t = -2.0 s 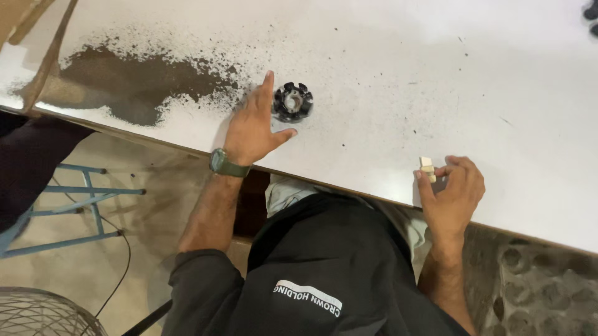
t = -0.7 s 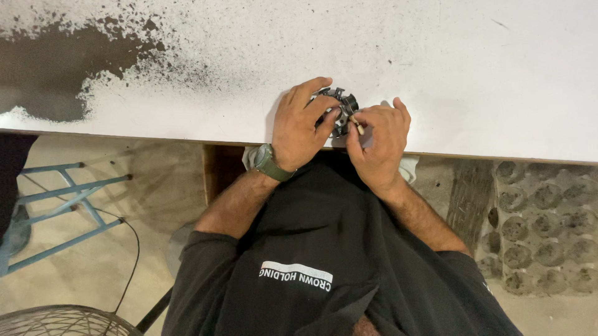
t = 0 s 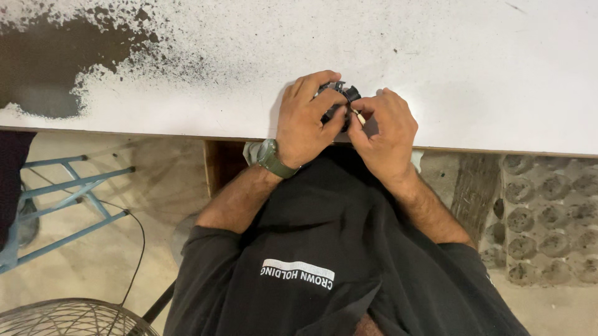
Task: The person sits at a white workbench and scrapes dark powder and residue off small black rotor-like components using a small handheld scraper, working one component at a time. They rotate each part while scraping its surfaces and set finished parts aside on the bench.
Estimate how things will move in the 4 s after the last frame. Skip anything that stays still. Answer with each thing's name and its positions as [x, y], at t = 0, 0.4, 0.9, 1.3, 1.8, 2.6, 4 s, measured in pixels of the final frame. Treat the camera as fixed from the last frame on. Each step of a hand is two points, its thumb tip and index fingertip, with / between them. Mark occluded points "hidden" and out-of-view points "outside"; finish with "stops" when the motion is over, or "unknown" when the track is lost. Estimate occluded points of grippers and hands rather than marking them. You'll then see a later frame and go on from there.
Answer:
small scraper blade with cream handle: [358, 116] [356, 111] [357, 120] [350, 119] [368, 112] [355, 115] [345, 115]
black rotor with metal hub: [337, 105] [335, 100] [334, 108] [330, 109] [328, 108] [323, 112] [313, 113]
left hand: [340, 111]/[340, 101] [334, 103]/[329, 98] [332, 111]/[328, 104] [329, 110]/[326, 104] [317, 95]/[317, 70] [321, 110]/[322, 101] [302, 108]/[305, 99]
right hand: [353, 112]/[357, 106] [351, 109]/[355, 102] [350, 118]/[354, 110] [344, 115]/[346, 111] [363, 112]/[373, 107] [345, 111]/[351, 106] [336, 113]/[343, 109]

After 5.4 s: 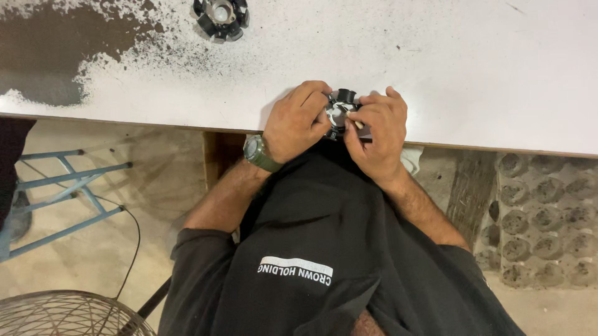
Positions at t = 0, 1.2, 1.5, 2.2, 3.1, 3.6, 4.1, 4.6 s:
small scraper blade with cream handle: [357, 123] [365, 132] [369, 123] [378, 104] [363, 111] [365, 112] [361, 122] [359, 125]
black rotor with metal hub: [338, 114] [337, 116] [337, 112] [390, 63] stops
black rotor with metal hub: [221, 15] [221, 15] [221, 15] [303, 76] [337, 105] [343, 106] [341, 110] [342, 111]
left hand: [322, 110]/[324, 103] [287, 94]/[285, 95] [201, 79]/[172, 45] [300, 109]/[278, 21] [333, 109]/[328, 98] [343, 118]/[348, 102] [337, 112]/[334, 100] [337, 111]/[338, 102]
right hand: [349, 119]/[353, 114] [359, 132]/[370, 135] [327, 143]/[330, 142] [375, 105]/[381, 99] [356, 109]/[363, 101] [356, 111]/[365, 99] [354, 118]/[360, 111] [353, 119]/[358, 113]

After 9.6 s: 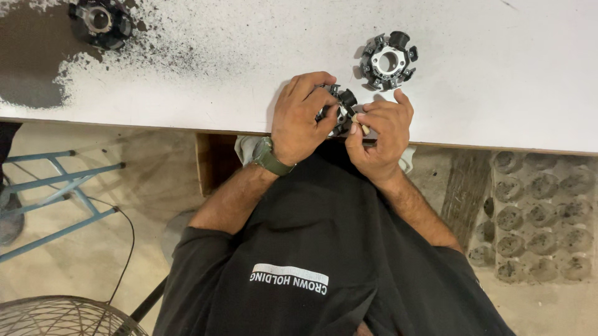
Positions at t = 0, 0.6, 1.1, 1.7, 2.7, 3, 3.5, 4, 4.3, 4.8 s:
left hand: [334, 109]/[330, 104] [331, 108]/[329, 101] [332, 108]/[329, 102] [327, 103]/[325, 94] [324, 101]/[325, 92] [323, 103]/[326, 95] [325, 103]/[329, 90] [324, 101]/[328, 93] [327, 100]/[330, 93] [322, 102]/[325, 95]
right hand: [355, 123]/[361, 118] [351, 119]/[355, 115] [351, 119]/[351, 115] [359, 121]/[365, 117] [353, 112]/[358, 106] stops

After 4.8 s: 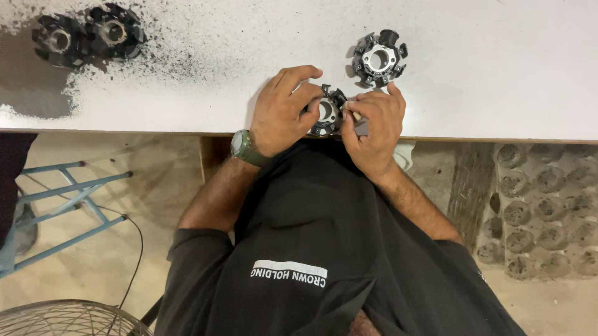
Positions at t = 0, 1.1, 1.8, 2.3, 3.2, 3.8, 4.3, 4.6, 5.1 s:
small scraper blade with cream handle: [354, 115] [348, 126] [348, 121] [344, 120] hidden hidden [395, 102] [405, 102] [403, 103]
black rotor with metal hub: [378, 59] [378, 59] [378, 59] [378, 59] [378, 59] [378, 59] [378, 59] [378, 59] [400, 67]
black rotor with metal hub: [324, 110] [328, 118] [328, 118] [324, 115] [324, 114] [322, 117] [346, 97] [397, 30] [397, 48]
left hand: [315, 102]/[317, 95] [319, 108]/[324, 98] [318, 112]/[320, 100] [313, 109]/[312, 104] [313, 112]/[312, 101] [315, 104]/[305, 80] [357, 131]/[364, 76] [413, 65]/[419, 6] [407, 81]/[418, 27]
right hand: [347, 113]/[351, 105] [340, 124]/[346, 118] [340, 118]/[343, 111] [336, 119]/[339, 110] [333, 118]/[331, 112] [339, 115]/[340, 108] [398, 114]/[410, 105] [408, 115]/[421, 103] [404, 115]/[418, 105]

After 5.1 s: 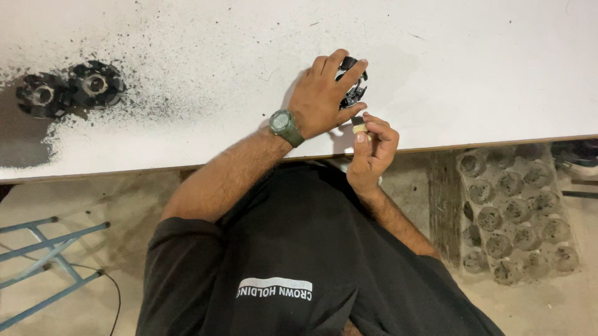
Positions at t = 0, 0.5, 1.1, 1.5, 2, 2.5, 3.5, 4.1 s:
small scraper blade with cream handle: [359, 125] [358, 124] [360, 125] [354, 118] [345, 124] stops
black rotor with metal hub: [351, 95] [362, 81] [348, 77] stops
black rotor with metal hub: [347, 80] [360, 64] [354, 64] stops
black rotor with metal hub: [96, 85] [96, 85] [96, 85] [96, 85] [127, 86] [191, 109] [283, 132] [285, 133]
left hand: [360, 107]/[361, 63] [369, 99]/[378, 45] [287, 143]/[275, 109] [153, 115]/[104, 93] [158, 105]/[74, 70] [197, 136]/[158, 70] [300, 159]/[283, 103] [302, 151]/[282, 102]
right hand: [361, 135]/[371, 125] [361, 134]/[372, 124] [363, 135]/[373, 125] [359, 128]/[367, 117] [348, 134]/[357, 124] stops

